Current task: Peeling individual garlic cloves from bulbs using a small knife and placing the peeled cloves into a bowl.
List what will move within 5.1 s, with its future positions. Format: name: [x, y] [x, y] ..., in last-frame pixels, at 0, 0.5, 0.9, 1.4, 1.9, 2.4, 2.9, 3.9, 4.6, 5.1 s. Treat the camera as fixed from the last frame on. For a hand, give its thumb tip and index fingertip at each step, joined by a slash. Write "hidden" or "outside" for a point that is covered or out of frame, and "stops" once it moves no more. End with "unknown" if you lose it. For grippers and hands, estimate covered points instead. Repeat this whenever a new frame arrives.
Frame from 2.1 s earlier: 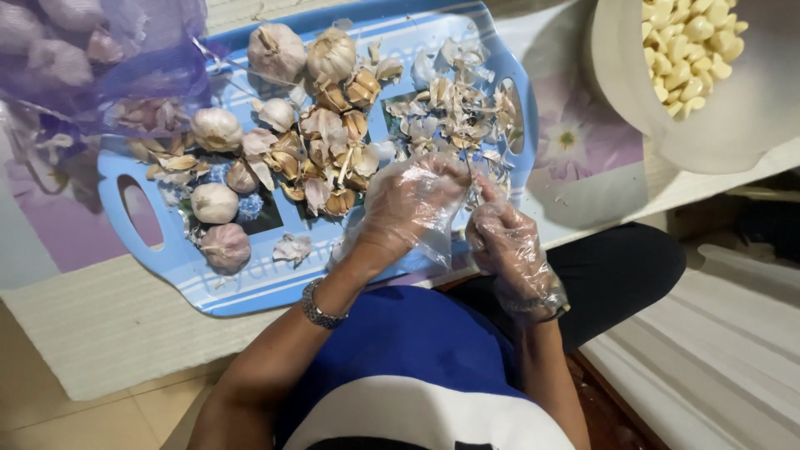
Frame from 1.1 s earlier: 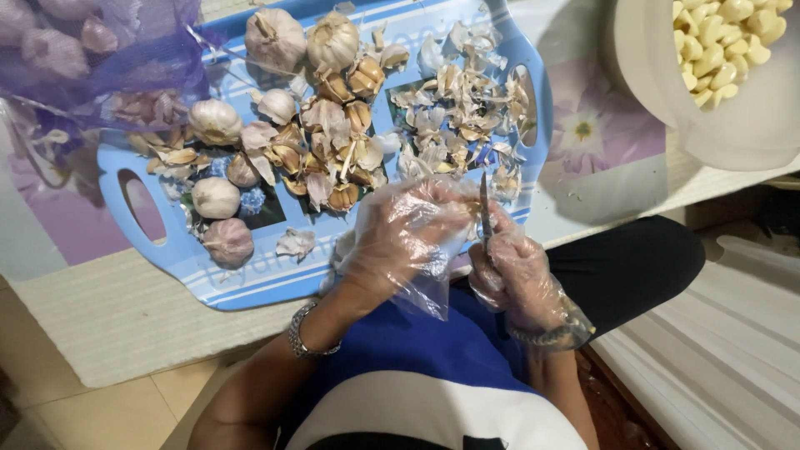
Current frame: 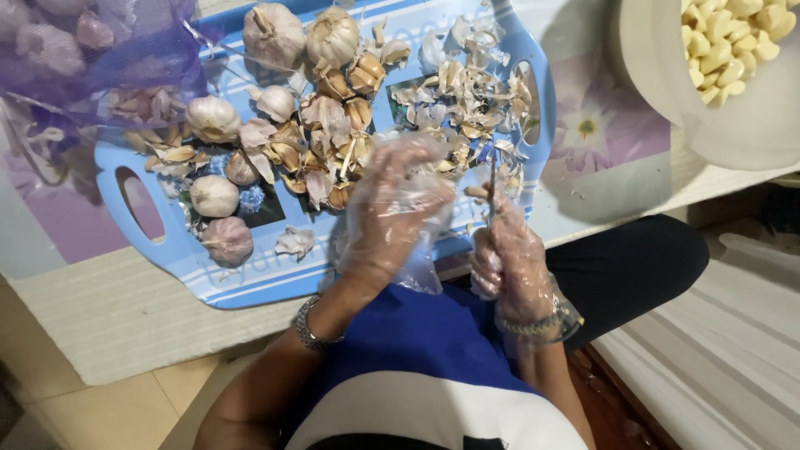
small knife: [491, 190] [476, 198] [478, 208] [493, 192] [503, 194] [498, 196] [493, 194] [487, 211] [482, 220] [482, 208]
slender garlic clove: [469, 203] [463, 194] [465, 211] [458, 225] [454, 183] [466, 187] [472, 198] [471, 201] [467, 213] [475, 213]
left hand: [451, 189]/[430, 164] [459, 203]/[457, 205] [462, 227]/[470, 196] [459, 213]/[466, 195] [466, 188]/[460, 177] [457, 199]/[414, 155] [472, 202]/[464, 182] [470, 209]/[459, 188] [467, 190]/[468, 183] [456, 227]/[471, 211]
right hand: [493, 221]/[474, 188] [475, 238]/[482, 196] [480, 243]/[472, 202] [494, 221]/[495, 180] [513, 215]/[490, 206] [507, 210]/[484, 173] [497, 220]/[476, 236] [486, 247]/[474, 204] [488, 252]/[473, 206] [482, 238]/[477, 196]

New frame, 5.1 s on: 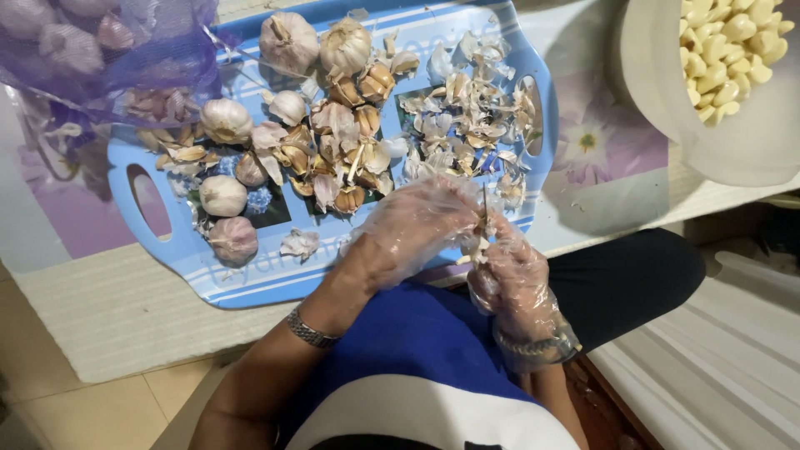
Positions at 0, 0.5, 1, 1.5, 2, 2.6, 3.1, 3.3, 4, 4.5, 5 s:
small knife: [485, 217] [502, 204] [483, 217] [483, 220] [490, 217] [504, 208] [493, 223] [484, 227] [491, 219] [488, 228] [478, 231]
left hand: [459, 235]/[474, 219] [479, 231]/[458, 197] [472, 206]/[469, 191] [486, 199]/[474, 189] [492, 211]/[482, 195] [453, 206]/[456, 207] [468, 205]/[458, 172] [468, 213]/[456, 182] [448, 212]/[442, 193] [483, 217]/[478, 199] [460, 215]/[464, 203]
right hand: [484, 246]/[479, 205] [496, 242]/[500, 197] [489, 240]/[475, 196] [489, 245]/[467, 201] [497, 242]/[469, 206] [508, 231]/[495, 200] [498, 251]/[487, 201] [492, 254]/[482, 205] [493, 247]/[486, 205] [489, 264]/[494, 212] [488, 267]/[487, 222]

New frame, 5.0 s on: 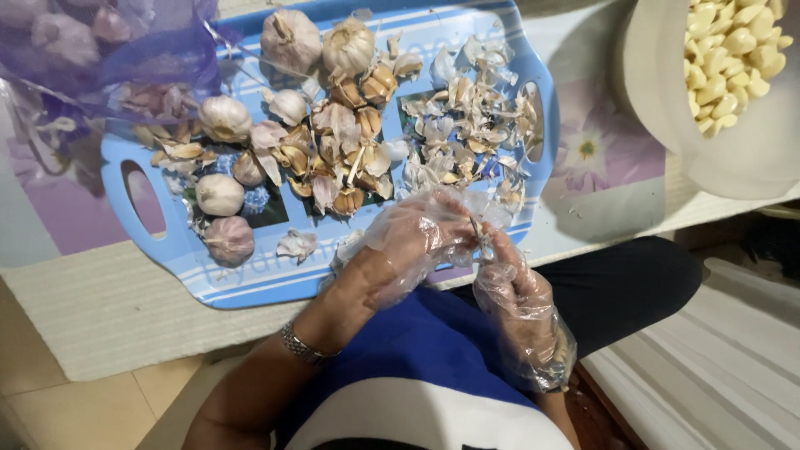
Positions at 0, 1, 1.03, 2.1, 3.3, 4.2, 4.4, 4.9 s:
small knife: [479, 238] [483, 242] [483, 241] hidden [490, 195] [479, 181] [481, 178] [479, 187]
slender garlic clove: [474, 226] [471, 257] [471, 256] hidden hidden hidden hidden hidden
left hand: [462, 222]/[466, 210] [463, 251]/[470, 228] [464, 250]/[471, 228] [724, 39]/outside [444, 174]/[426, 158] [481, 207]/[467, 182] [481, 211]/[463, 178] [463, 216]/[433, 159]
right hand: [488, 275]/[488, 229] [486, 279]/[480, 238] [487, 279]/[482, 237] [473, 220]/[471, 208] [495, 225]/[489, 239] [481, 216]/[482, 183] [485, 209]/[477, 189] [484, 222]/[477, 189]

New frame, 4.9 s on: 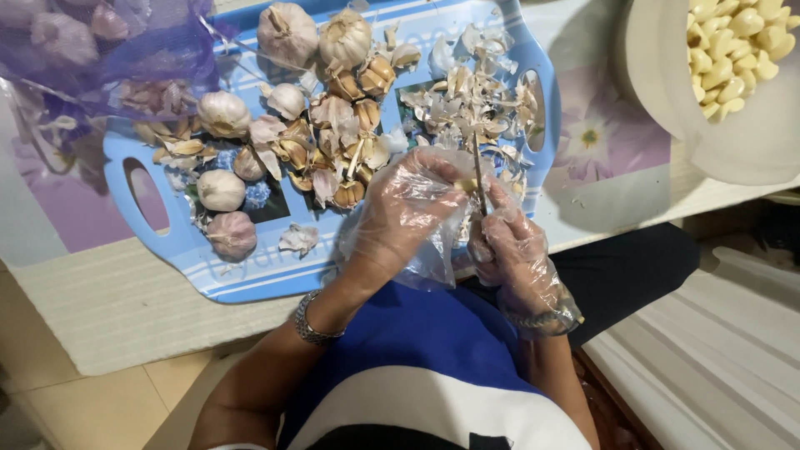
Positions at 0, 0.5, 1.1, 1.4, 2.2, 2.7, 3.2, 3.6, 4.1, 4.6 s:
small knife: [480, 185] [472, 180] [477, 181] [471, 197] [500, 195] [482, 201] [489, 199] [506, 200] [489, 218] [480, 227]
plump garlic clove: [465, 185] [464, 189] [463, 186] [460, 196] [470, 213] [472, 214] [473, 202] [469, 202] [475, 217] [471, 218]
left hand: [465, 214]/[434, 158] [466, 198]/[457, 183] [468, 198]/[463, 170] [458, 225]/[455, 193] [473, 223]/[473, 197] [466, 220]/[472, 192] [455, 193]/[463, 175] [445, 188]/[458, 172] [453, 209]/[467, 200] [464, 213]/[470, 205]
right hand: [485, 219]/[478, 187] [479, 218]/[476, 183] [481, 222]/[473, 196] [478, 233]/[474, 197] [500, 228]/[503, 183] [490, 238]/[494, 195] [492, 237]/[499, 195] [505, 237]/[517, 191] [499, 256]/[495, 204] [495, 265]/[487, 227]

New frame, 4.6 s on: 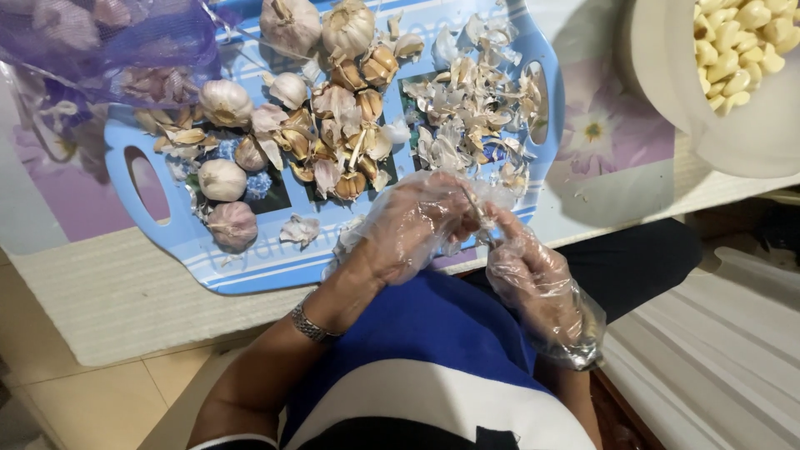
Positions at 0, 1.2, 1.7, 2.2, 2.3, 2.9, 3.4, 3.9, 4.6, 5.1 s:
small knife: [481, 217] [488, 208] [512, 200] [492, 208] [485, 209] [493, 199] [511, 196] [481, 212] [500, 176] [512, 152]
plump garlic clove: [472, 209] [473, 206] [474, 229] [469, 199] [471, 200] [471, 210] [472, 213] [473, 217] hidden hidden
left hand: [465, 204]/[471, 196] [460, 212]/[464, 204] [460, 218]/[466, 205] [457, 183]/[461, 173] [459, 185]/[461, 177] [480, 211]/[479, 208] [457, 177]/[471, 184] [438, 166]/[450, 171] [727, 53]/[777, 51] [376, 131]/[357, 108]
right hand: [496, 256]/[488, 217] [490, 244]/[480, 202] [503, 235]/[501, 195] [498, 247]/[498, 202] [494, 251]/[494, 205] [492, 237]/[498, 197] [507, 234]/[502, 196] [489, 253]/[480, 213] [506, 219]/[513, 243] [512, 184]/[506, 166]

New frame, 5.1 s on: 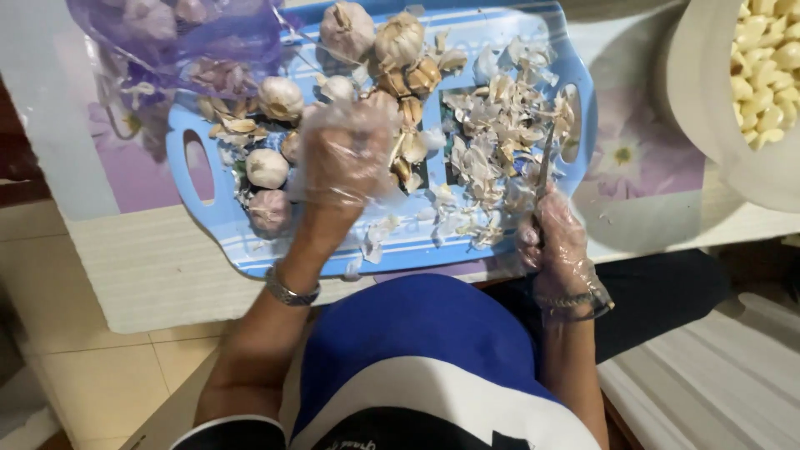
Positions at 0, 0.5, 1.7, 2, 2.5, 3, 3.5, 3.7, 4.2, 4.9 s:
small knife: [544, 169] [541, 170] [532, 170] [538, 167] [546, 182] [515, 179] [557, 183] [554, 182] [546, 190] [505, 201]
brown-skinned garlic clove: hidden hidden hidden hidden hidden hidden hidden hidden [516, 196] [495, 199]
left hand: [420, 136]/[405, 114] [431, 120]/[425, 116] [486, 164]/[478, 149] [499, 152]/[481, 141] [475, 179]/[456, 162] [488, 184]/[490, 179] [502, 173]/[500, 157] [507, 197]/[507, 180] [495, 191]/[508, 181] [467, 197]/[484, 186]
right hand: [542, 199]/[536, 182] [539, 202]/[533, 182] [530, 207]/[526, 186] [537, 206]/[533, 184] [543, 203]/[543, 181] [512, 207]/[516, 190] [554, 209]/[545, 183] [555, 213]/[543, 192] [546, 223]/[540, 189] [518, 231]/[511, 196]

